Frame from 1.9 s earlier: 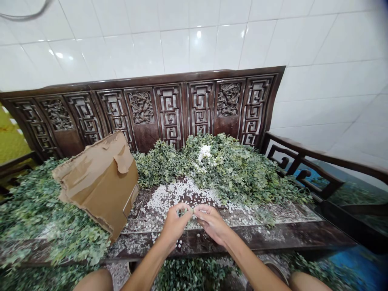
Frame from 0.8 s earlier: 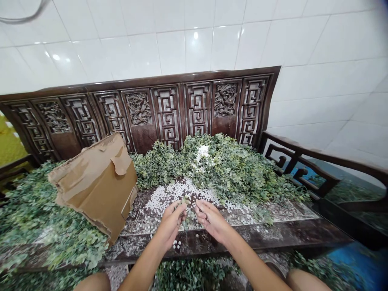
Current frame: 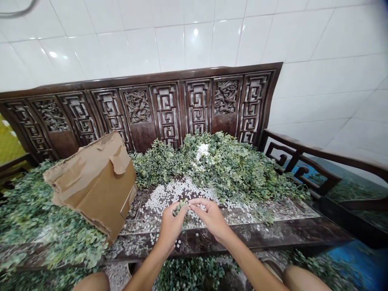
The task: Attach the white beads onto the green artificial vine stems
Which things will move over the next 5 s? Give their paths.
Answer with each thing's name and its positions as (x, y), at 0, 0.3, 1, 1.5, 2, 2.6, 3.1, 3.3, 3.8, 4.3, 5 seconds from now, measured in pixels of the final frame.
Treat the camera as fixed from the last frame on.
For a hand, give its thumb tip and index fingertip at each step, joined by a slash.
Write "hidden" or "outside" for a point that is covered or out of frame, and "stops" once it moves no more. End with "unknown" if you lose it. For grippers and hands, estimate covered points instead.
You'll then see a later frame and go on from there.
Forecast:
left hand: (189, 203)/(189, 210) (184, 201)/(185, 210) (185, 208)/(185, 217) (185, 208)/(185, 215) (186, 207)/(185, 215) (186, 207)/(186, 215) (188, 209)/(187, 218) (188, 206)/(189, 214) (188, 206)/(181, 207) (189, 206)/(190, 212) (189, 206)/(190, 215)
right hand: (190, 205)/(188, 203) (189, 205)/(186, 204) (188, 206)/(183, 204) (190, 206)/(185, 204) (191, 206)/(185, 204) (192, 208)/(184, 207) (191, 209)/(183, 209) (194, 204)/(189, 204) (196, 202)/(200, 207) (192, 206)/(192, 208) (190, 208)/(188, 210)

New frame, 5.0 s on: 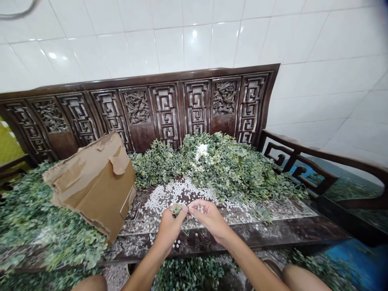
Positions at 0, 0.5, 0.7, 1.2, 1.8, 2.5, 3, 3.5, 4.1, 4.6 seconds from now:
left hand: (188, 206)/(189, 215) (189, 207)/(190, 213) (189, 207)/(190, 214) (189, 209)/(187, 218) (190, 209)/(190, 218) (191, 212)/(189, 221) stops
right hand: (189, 208)/(188, 210) (192, 204)/(188, 203) (191, 203)/(187, 205) (191, 203)/(188, 209) (192, 203)/(189, 210) (191, 205)/(190, 214) stops

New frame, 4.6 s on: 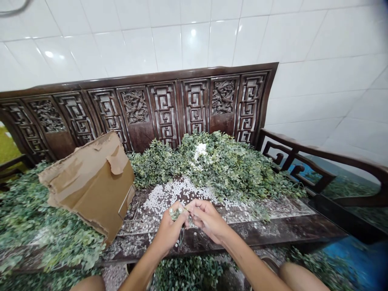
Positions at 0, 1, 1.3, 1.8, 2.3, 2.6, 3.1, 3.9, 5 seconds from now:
green artificial vine sprig: (177, 215) (188, 232) hidden hidden hidden hidden hidden hidden hidden
handful of small white beads: hidden (211, 212) (219, 209) (225, 209) (223, 212) (222, 198) hidden hidden (198, 195)
left hand: (187, 211)/(185, 221) (200, 245)/(195, 231) outside/(200, 265) (171, 253)/(169, 254) (161, 256)/(160, 258) (163, 239)/(157, 245) (179, 232)/(177, 234) (180, 241)/(181, 244) (185, 193)/(183, 191)
right hand: (188, 206)/(190, 215) (208, 197)/(206, 198) (217, 195)/(213, 195) (225, 195)/(221, 194) (222, 195)/(218, 192) (220, 183)/(218, 182) (217, 183)/(219, 179) unknown

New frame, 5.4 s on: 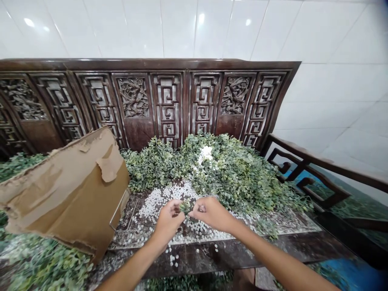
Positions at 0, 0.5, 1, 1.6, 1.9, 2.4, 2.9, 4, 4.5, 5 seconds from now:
green artificial vine sprig with pale tip: (186, 207) (187, 207) (179, 211) (181, 232) (174, 229) (174, 231) (175, 231) (176, 233) (176, 227) (174, 225)
handful of small white beads: (201, 209) (204, 212) (208, 216) hidden hidden hidden hidden hidden hidden hidden
left hand: (185, 215)/(186, 206) (188, 210)/(188, 205) (183, 213)/(185, 213) (190, 228)/(190, 231) (182, 224)/(181, 231) (181, 226)/(179, 237) (181, 228)/(180, 238) (184, 228)/(182, 239) (181, 223)/(180, 233) (182, 221)/(181, 227)
right hand: (190, 215)/(194, 219) (193, 212)/(194, 212) (197, 208)/(199, 209) (196, 222)/(193, 225) (191, 219)/(190, 227) (184, 222)/(181, 227) (184, 225)/(180, 229) (185, 227)/(182, 232) (185, 223)/(183, 229) (188, 211)/(195, 225)

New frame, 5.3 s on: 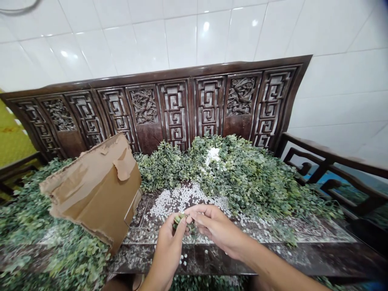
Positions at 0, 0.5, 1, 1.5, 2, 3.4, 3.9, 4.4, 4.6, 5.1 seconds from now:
left hand: (188, 215)/(190, 220) (190, 217)/(189, 222) (189, 217)/(189, 225) (188, 217)/(187, 228) (189, 217)/(189, 224) (190, 219)/(186, 212) (192, 218)/(191, 222) (193, 218)/(191, 219) (196, 223)/(195, 226) (192, 219)/(191, 235)
right hand: (188, 213)/(187, 219) (189, 215)/(187, 217) (192, 214)/(193, 220) (194, 221)/(193, 222) (193, 222)/(192, 223) (193, 212)/(198, 222) (192, 214)/(192, 221) (191, 219)/(191, 225) (191, 215)/(192, 224) (193, 216)/(192, 217)

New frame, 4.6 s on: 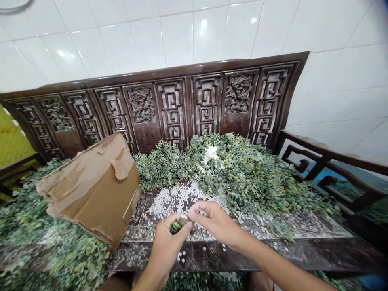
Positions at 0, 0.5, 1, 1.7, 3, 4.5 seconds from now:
left hand: (193, 221)/(192, 223) (189, 217)/(188, 232) (185, 219)/(184, 227) (190, 220)/(188, 227) (187, 219)/(185, 232) outside
right hand: (188, 213)/(189, 221) (190, 214)/(189, 215) (191, 220)/(190, 221) (192, 222)/(194, 226) (188, 217)/(189, 225) (200, 224)/(204, 215)

